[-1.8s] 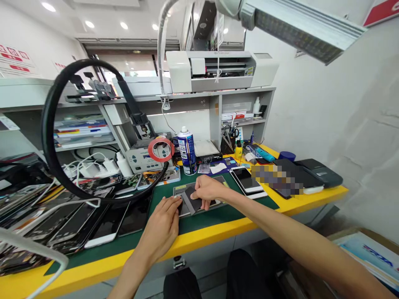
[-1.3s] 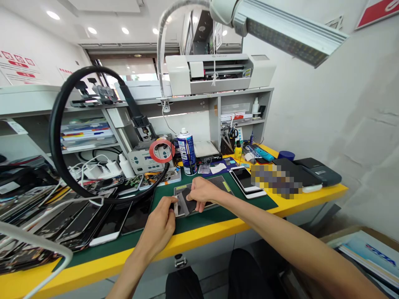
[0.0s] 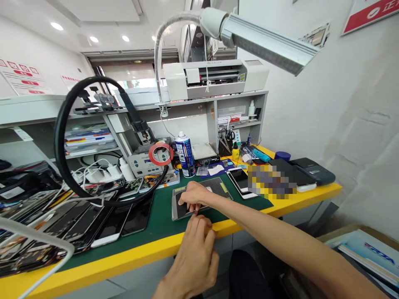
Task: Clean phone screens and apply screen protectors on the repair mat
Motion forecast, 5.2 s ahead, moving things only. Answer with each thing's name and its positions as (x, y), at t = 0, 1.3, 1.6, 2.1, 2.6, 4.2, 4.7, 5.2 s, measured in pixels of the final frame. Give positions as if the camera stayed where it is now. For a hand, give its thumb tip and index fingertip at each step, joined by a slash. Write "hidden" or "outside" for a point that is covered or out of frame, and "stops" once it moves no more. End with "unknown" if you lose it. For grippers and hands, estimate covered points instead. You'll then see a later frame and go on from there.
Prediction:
black squeegee card: (181, 204) (187, 205) (185, 206) (183, 205) (179, 198) (207, 193) (224, 183) (225, 185)
left hand: (209, 248)/(217, 244) (219, 246)/(220, 230) (222, 247)/(220, 225) (223, 247)/(219, 230) (191, 225)/(195, 210) (181, 225)/(184, 207) (181, 220)/(186, 207) (180, 205)/(186, 211)
right hand: (179, 204)/(185, 208) (196, 199)/(195, 203) (196, 204)/(195, 206) (188, 198)/(188, 200) (187, 197)/(187, 199) (208, 191)/(211, 195) (221, 180)/(226, 183) (222, 182)/(233, 181)

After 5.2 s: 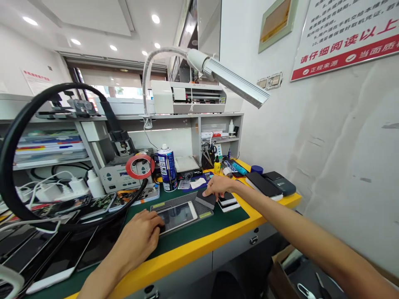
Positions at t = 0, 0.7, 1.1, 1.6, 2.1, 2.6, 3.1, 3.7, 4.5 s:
white smartphone: (175, 217) (175, 217) (175, 217) (175, 217) (175, 218) (172, 217) (172, 195) (166, 189) (167, 193)
left hand: (158, 224)/(164, 229) (157, 227)/(165, 231) (167, 228)/(165, 220) (168, 226)/(166, 213) (168, 226)/(161, 214) (168, 226)/(163, 215) (153, 172)/(162, 185) (165, 181)/(168, 179) (163, 183)/(168, 180)
right hand: (203, 196)/(213, 194) (189, 212)/(186, 198) (188, 217)/(189, 205) (188, 217)/(189, 205) (185, 216)/(188, 205) (190, 216)/(187, 204) (187, 202)/(182, 195) (166, 199)/(172, 197) (163, 204)/(165, 199)

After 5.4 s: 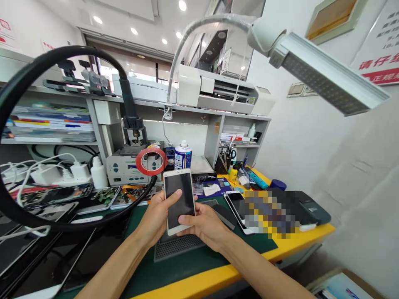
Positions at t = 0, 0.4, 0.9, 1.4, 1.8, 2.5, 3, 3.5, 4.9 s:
white smartphone: (181, 200) (168, 193) (168, 196) (177, 205) (179, 211) (179, 209) stops
small white cleaning wipe: (211, 189) (211, 189) (208, 187) (205, 191) (201, 193) (198, 192) (196, 194) (196, 194) (188, 195)
left hand: (184, 190)/(188, 187) (170, 184)/(173, 179) (171, 184)/(175, 182) (181, 191)/(189, 191) (186, 196)/(192, 195) (184, 196)/(188, 195) (182, 193)/(187, 192) (184, 194)/(189, 191) (183, 195)/(185, 191)
right hand: (178, 220)/(177, 211) (208, 187)/(208, 187) (207, 184)/(210, 187) (209, 186)/(203, 187) (206, 188)/(200, 189) (199, 184)/(198, 186) (197, 191)/(194, 194) (195, 193)/(193, 193) (192, 202)/(184, 197)

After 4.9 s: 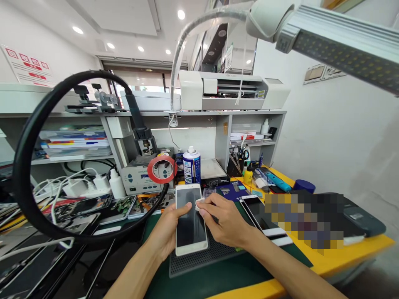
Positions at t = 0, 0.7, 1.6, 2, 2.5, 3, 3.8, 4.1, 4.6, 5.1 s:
white smartphone: (190, 218) (192, 222) (192, 222) (193, 219) (193, 219) (192, 221) (191, 218) (189, 217) (196, 226) (191, 220)
small white cleaning wipe: (200, 203) (203, 200) (206, 199) (206, 198) (206, 199) (206, 198) (199, 215) (193, 228) (208, 193) (191, 227)
left hand: (194, 204)/(196, 199) (199, 206)/(202, 206) (198, 204)/(203, 207) (195, 202)/(208, 211) (191, 197)/(212, 217) (194, 199)/(211, 217) (194, 198)/(201, 205) (191, 197)/(196, 205) (199, 201)/(213, 222) (193, 198)/(197, 209)
right hand: (204, 212)/(195, 206) (204, 202)/(202, 204) (206, 200)/(206, 202) (207, 198)/(206, 199) (207, 199)/(206, 200) (208, 199)/(206, 200) (200, 220)/(198, 224) (195, 230)/(193, 235) (210, 196)/(207, 196) (194, 233)/(189, 235)

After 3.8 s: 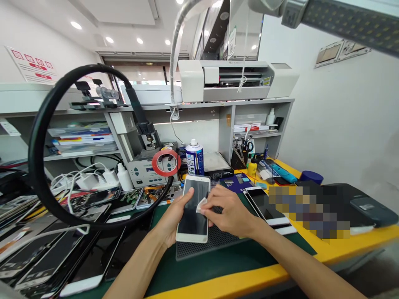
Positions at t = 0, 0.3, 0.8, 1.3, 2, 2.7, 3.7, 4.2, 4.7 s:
white smartphone: (195, 208) (193, 207) (199, 215) (194, 210) (197, 216) (196, 213) (200, 223) (199, 215) (200, 220)
small white cleaning wipe: (202, 205) (196, 217) (211, 185) (195, 216) (205, 192) (190, 223) (204, 187) (185, 231) (193, 208)
left hand: (197, 189)/(205, 196) (194, 189)/(199, 196) (202, 192)/(216, 212) (196, 190)/(201, 199) (202, 193)/(213, 211) (196, 188)/(203, 204) (198, 191)/(220, 221) (197, 190)/(203, 213) (199, 190)/(201, 212)
right hand: (203, 209)/(202, 213) (199, 219)/(196, 224) (213, 187)/(210, 187) (198, 221)/(192, 223) (209, 195)/(204, 194) (194, 229)/(190, 230) (208, 191)/(205, 190) (188, 239)/(186, 240) (196, 215)/(192, 215)

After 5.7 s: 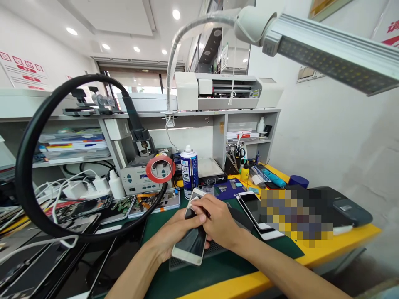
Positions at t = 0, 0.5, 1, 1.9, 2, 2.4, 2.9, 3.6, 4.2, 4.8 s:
white smartphone: (193, 227) (194, 228) (197, 233) (195, 230) (195, 227) (187, 217) (186, 215) (178, 205) (182, 206) (188, 215)
small white cleaning wipe: (192, 202) (204, 189) (198, 194) (200, 192) (203, 191) (208, 190) (198, 199) (186, 220) (177, 232) (195, 200)
left hand: (207, 213)/(203, 214) (207, 220)/(205, 214) (208, 226)/(206, 220) (207, 223)/(206, 216) (206, 220)/(205, 214) (197, 208)/(201, 206) (194, 204)/(196, 202) (182, 195)/(188, 193) (184, 195)/(189, 193) (190, 200)/(192, 197)
right hand: (198, 208)/(190, 207) (207, 193)/(201, 192) (201, 199)/(195, 198) (202, 194)/(199, 195) (204, 193)/(201, 193) (211, 190)/(207, 191) (202, 201)/(197, 202) (191, 227)/(183, 229) (182, 235)/(175, 239) (198, 202)/(194, 201)

